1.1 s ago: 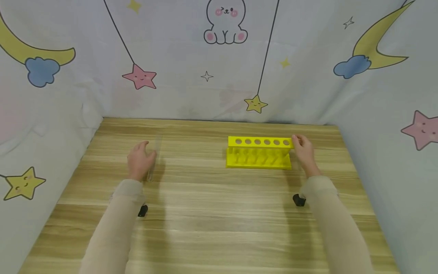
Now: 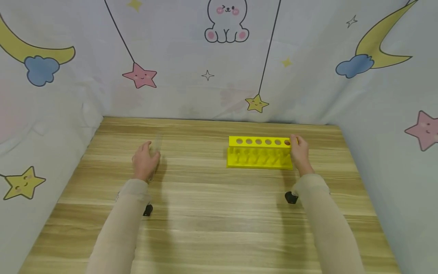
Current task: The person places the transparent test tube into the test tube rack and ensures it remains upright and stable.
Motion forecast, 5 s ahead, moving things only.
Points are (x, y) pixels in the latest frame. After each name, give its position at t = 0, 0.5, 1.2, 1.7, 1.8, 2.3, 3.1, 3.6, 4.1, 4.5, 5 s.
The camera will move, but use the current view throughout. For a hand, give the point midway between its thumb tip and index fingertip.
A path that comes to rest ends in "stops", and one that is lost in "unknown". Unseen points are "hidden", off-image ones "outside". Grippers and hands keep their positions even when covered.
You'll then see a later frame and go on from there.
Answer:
transparent test tube: (155, 158) (155, 158) (155, 158) (155, 154) (155, 155) (155, 154) (154, 153) (152, 151) (148, 146) (147, 143) (146, 143)
left hand: (152, 146) (153, 144) (153, 144) (154, 147) (154, 147) (154, 147) (154, 146) (151, 145) (147, 140) (146, 138) (144, 136)

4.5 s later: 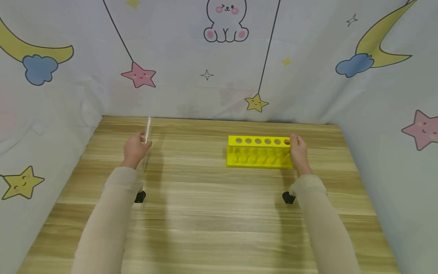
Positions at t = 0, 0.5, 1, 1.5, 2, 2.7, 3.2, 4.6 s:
transparent test tube: (146, 143) (145, 142) (144, 142) (145, 140) (145, 138) (148, 137) (156, 136) (174, 128)
left hand: (145, 138) (144, 136) (143, 133) (143, 130) (143, 131) (148, 131) (156, 133) (174, 126)

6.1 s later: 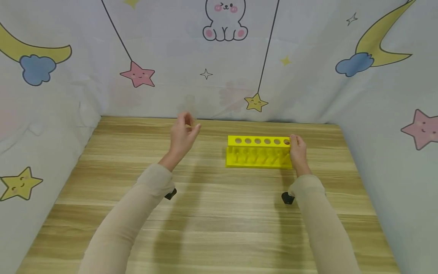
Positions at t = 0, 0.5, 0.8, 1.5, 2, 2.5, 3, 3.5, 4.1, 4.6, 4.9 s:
transparent test tube: (194, 123) (203, 119) (208, 118) (221, 118) (226, 117) (228, 117) (233, 117) (235, 116) stops
left hand: (193, 121) (202, 119) (207, 118) (219, 117) (224, 118) (226, 118) (230, 117) (232, 116) (236, 114) stops

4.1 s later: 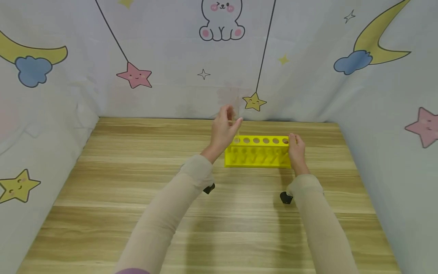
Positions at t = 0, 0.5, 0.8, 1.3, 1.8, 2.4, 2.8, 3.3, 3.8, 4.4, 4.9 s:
transparent test tube: (235, 114) (235, 114) (236, 115) (237, 116) (237, 119) (237, 122) (236, 125) (236, 128) (235, 132) stops
left hand: (234, 114) (235, 115) (235, 115) (236, 115) (236, 117) (236, 121) (236, 124) (236, 126) (235, 129) stops

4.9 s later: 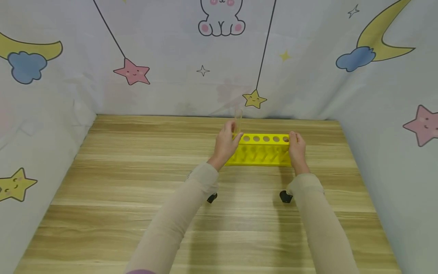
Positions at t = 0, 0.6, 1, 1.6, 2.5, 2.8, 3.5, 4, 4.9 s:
left hand: (235, 130) (235, 131) (235, 131) (235, 131) (234, 132) (232, 133) (229, 135) (225, 139) (215, 141)

